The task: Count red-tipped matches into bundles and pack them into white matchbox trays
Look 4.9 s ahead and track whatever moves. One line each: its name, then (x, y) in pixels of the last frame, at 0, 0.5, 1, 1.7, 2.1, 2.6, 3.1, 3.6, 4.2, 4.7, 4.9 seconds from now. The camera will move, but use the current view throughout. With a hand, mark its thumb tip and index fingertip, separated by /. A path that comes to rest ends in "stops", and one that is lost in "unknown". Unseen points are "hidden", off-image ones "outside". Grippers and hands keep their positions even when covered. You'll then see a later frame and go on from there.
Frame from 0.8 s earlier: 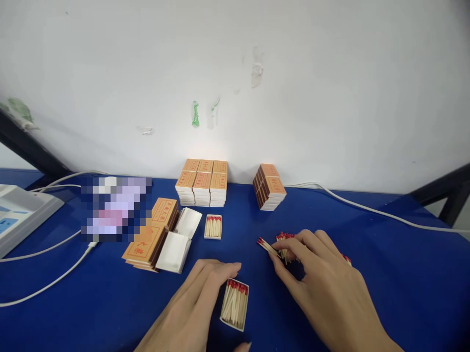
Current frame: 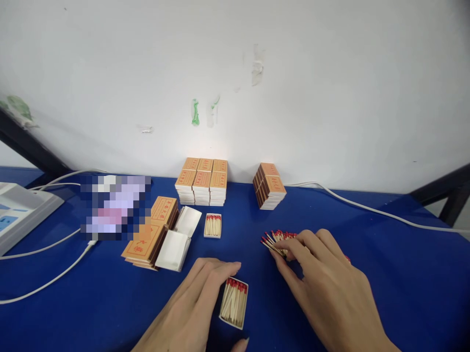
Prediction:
white matchbox tray filled with matches: (234, 303) (234, 303) (234, 303) (239, 312) (241, 316) (240, 314) (241, 314) (242, 318) (250, 323) (249, 295) (251, 289)
small bunch of red-tipped matches: (272, 247) (272, 246) (271, 246) (247, 286) (244, 307) hidden hidden hidden hidden hidden hidden
left hand: (234, 337)/(246, 270) (232, 336)/(245, 270) (233, 335)/(245, 270) (244, 348)/(236, 265) (227, 327)/(242, 295) (235, 330)/(235, 306) (241, 336)/(235, 306) (219, 319)/(220, 312) (242, 334)/(239, 278) (242, 337)/(241, 264) (246, 340)/(238, 262)
right hand: (282, 245)/(282, 255) (283, 247)/(281, 254) (280, 247)/(282, 257) (261, 287)/(256, 292) (262, 308)/(251, 318) (261, 313)/(254, 317) (253, 301)/(253, 311) (247, 322)/(245, 290) (251, 325)/(248, 293) (257, 298)/(247, 284) (250, 306)/(247, 261)

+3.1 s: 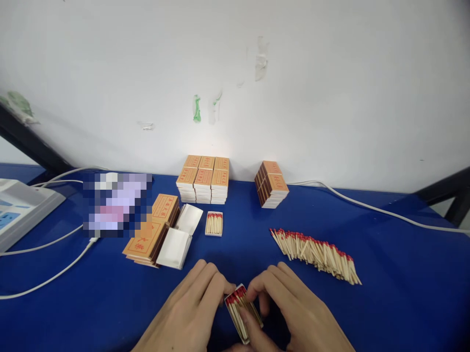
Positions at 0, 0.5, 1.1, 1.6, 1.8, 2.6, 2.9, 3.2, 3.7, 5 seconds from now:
white matchbox tray filled with matches: (242, 312) (243, 317) (252, 322) (251, 293) (252, 287) (235, 228) (234, 225) stops
empty white matchbox tray: (174, 247) (174, 247) (174, 247) (174, 247) (174, 247) (174, 247) (174, 247) (174, 247) (174, 247) (234, 266)
left hand: (242, 334)/(237, 304) (220, 317)/(221, 310) (243, 332)/(241, 276) (243, 335)/(243, 262) (247, 338)/(239, 261) (250, 330)/(230, 341) (252, 332)/(226, 345) (242, 323)/(224, 345) (238, 321)/(224, 341) outside
right hand: (254, 299)/(254, 310) (248, 320)/(246, 288) (252, 323)/(250, 292) (258, 297)/(248, 282) (251, 304)/(248, 259) (231, 235)/(237, 221) (230, 236)/(233, 219) (228, 239)/(232, 221) (219, 239)/(219, 220) (228, 243)/(231, 253)

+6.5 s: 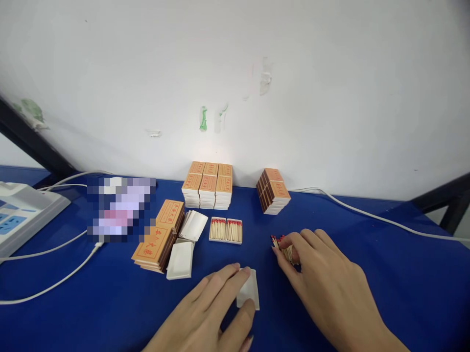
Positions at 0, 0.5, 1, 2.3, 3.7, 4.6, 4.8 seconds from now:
small bunch of red-tipped matches: (277, 246) (260, 264) (261, 263) (265, 271) (273, 282) stops
left hand: (241, 318)/(249, 302) (228, 303)/(233, 305) (230, 304)/(234, 302) (229, 305)/(234, 305) (229, 308)/(234, 306) stops
right hand: (283, 242)/(289, 259) (265, 257)/(274, 275) (265, 258)/(277, 280) (269, 259)/(281, 279) (279, 280)/(281, 278) (284, 287)/(281, 279) (285, 282)/(284, 275)

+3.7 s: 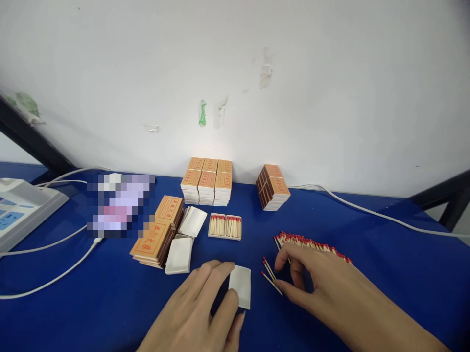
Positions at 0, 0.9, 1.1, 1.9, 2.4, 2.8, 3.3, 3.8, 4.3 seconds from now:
small bunch of red-tipped matches: (272, 278) (272, 279) (272, 279) (270, 274) (268, 272) (265, 269) stops
right hand: (278, 275)/(280, 274) (283, 282)/(280, 275) (283, 278)/(282, 270) (269, 269)/(279, 275) (267, 263)/(277, 280) (264, 261)/(279, 284) (264, 257)/(276, 284) (269, 257)/(278, 273) (267, 260)/(276, 276)

